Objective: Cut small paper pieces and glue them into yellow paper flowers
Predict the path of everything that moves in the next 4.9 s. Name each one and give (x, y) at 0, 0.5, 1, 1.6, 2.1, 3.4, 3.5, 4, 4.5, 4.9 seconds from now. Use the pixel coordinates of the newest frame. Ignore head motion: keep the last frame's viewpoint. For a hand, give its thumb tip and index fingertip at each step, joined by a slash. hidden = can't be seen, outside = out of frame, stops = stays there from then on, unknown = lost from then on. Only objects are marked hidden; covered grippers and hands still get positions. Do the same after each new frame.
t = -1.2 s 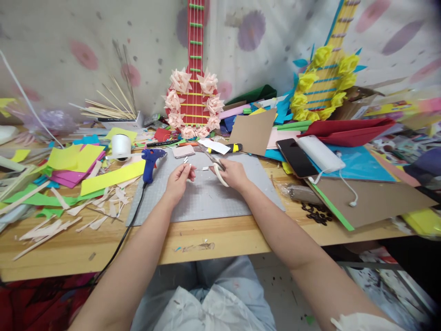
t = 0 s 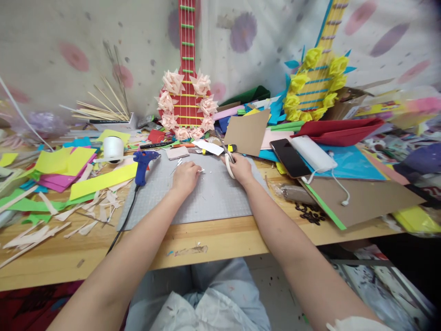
white-handled scissors: (227, 157) (227, 158) (227, 158) (227, 157) (226, 158) (222, 161) (221, 161) (218, 162) (207, 172) (200, 178)
small white paper strip: hidden hidden hidden hidden hidden (169, 164) (171, 165) (173, 168) (180, 172) (186, 175)
left hand: (198, 173)/(201, 172) (193, 172)/(194, 174) (190, 171)/(190, 171) (193, 167)/(192, 167) (193, 165)/(195, 165) (168, 166)/(168, 166) (170, 168)/(169, 165) (172, 165)/(175, 167) unknown
right hand: (222, 158)/(227, 163) (222, 158)/(227, 163) (222, 157)/(227, 163) (221, 157)/(227, 163) (221, 158)/(226, 163) (217, 161)/(222, 165) (216, 162)/(221, 165) (214, 163)/(220, 167) (202, 175)/(209, 166) (195, 186)/(201, 173)

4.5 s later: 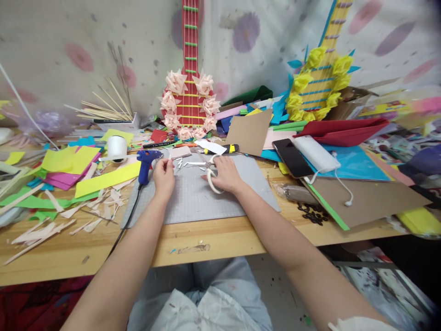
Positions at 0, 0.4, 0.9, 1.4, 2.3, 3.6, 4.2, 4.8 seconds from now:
white-handled scissors: (209, 171) (202, 177) (201, 178) (199, 176) (225, 159) (202, 177) stops
right hand: (204, 174)/(211, 166) (198, 185)/(203, 172) (194, 186)/(201, 173) (196, 182)/(202, 178) (223, 161)/(226, 163) (195, 190)/(201, 173) (195, 183)/(201, 174) (196, 183)/(201, 175)

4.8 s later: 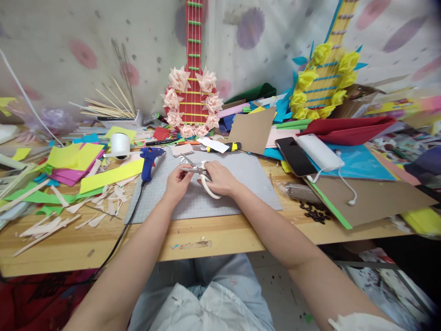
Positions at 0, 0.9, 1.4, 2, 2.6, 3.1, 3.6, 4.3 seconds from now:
white-handled scissors: (203, 174) (212, 165) (233, 156) stops
small white paper strip: (188, 170) (191, 166) (188, 161) (204, 163) stops
left hand: (195, 171)/(192, 170) (192, 167)/(194, 167) (191, 162)/(192, 163) (203, 168)/(203, 170) (199, 166)/(202, 160) (199, 162)/(196, 155) (181, 164)/(177, 167) (167, 165)/(173, 160)
right hand: (198, 180)/(203, 172) (210, 166)/(214, 168) (230, 157)/(233, 159) stops

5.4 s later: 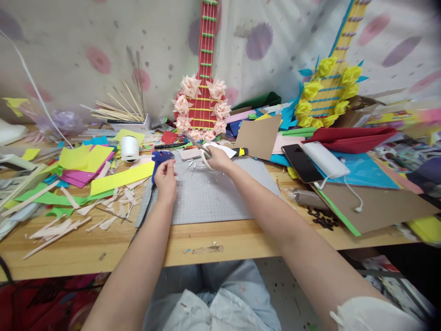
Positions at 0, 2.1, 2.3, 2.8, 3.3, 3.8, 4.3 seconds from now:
white-handled scissors: (204, 154) (213, 159) (274, 128) (247, 132) (222, 162) (211, 162) (219, 159)
small white paper strip: (170, 165) (175, 166) (173, 165) (170, 164) (180, 173) (188, 180) (204, 166)
right hand: (204, 161)/(205, 156) (213, 165)/(213, 160) (260, 141)/(266, 135) (233, 147)/(236, 143) (220, 174)/(222, 170) (212, 167)/(213, 164) (217, 165)/(218, 163)

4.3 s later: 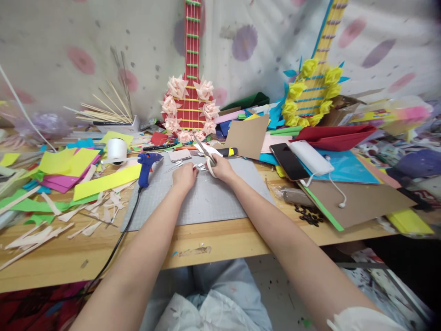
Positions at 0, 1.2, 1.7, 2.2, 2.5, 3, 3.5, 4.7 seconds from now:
white-handled scissors: (209, 159) (204, 173) (201, 179) (199, 180) (200, 179) (200, 179) (199, 177) (204, 178)
small white paper strip: (195, 167) (186, 168) (188, 174) (187, 173) stops
left hand: (198, 170)/(194, 170) (188, 171)/(192, 171) (191, 176)/(192, 177) (191, 175)/(190, 177) (190, 175)/(190, 177) (191, 174)/(190, 177) (189, 172)/(188, 177) (190, 170)/(188, 179)
right hand: (207, 166)/(209, 163) (200, 178)/(205, 171) (196, 188)/(203, 176) (195, 187)/(202, 177) (198, 183)/(201, 178) (200, 183)/(201, 176) (201, 181)/(202, 176) (202, 180)/(207, 180)

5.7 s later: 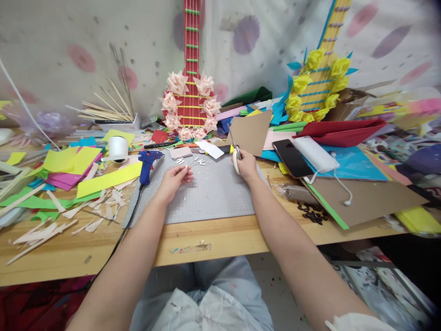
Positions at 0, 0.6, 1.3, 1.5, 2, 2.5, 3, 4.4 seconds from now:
white-handled scissors: (235, 154) (234, 153) (212, 165) (213, 165) (213, 163) (200, 174) (200, 176) (204, 175)
blue hot glue gun: (147, 164) (147, 164) (142, 163) (137, 165) stops
small white paper strip: (187, 168) (203, 163) hidden hidden hidden hidden hidden hidden
small white paper strip: hidden hidden (176, 161) (181, 161) (179, 159) (184, 168) (185, 171) (188, 170)
left hand: (189, 168)/(190, 169) (202, 166)/(203, 161) (176, 163)/(176, 161) (181, 164)/(180, 162) (182, 161)/(181, 159) (189, 170)/(186, 167) (193, 173)/(189, 170) (193, 171)/(191, 169)
right hand: (233, 157)/(233, 157) (232, 157)/(232, 159) (213, 168)/(217, 168) (213, 168)/(217, 169) (212, 167)/(216, 167) (195, 182)/(203, 172) (194, 185)/(201, 174) (199, 181)/(205, 173)

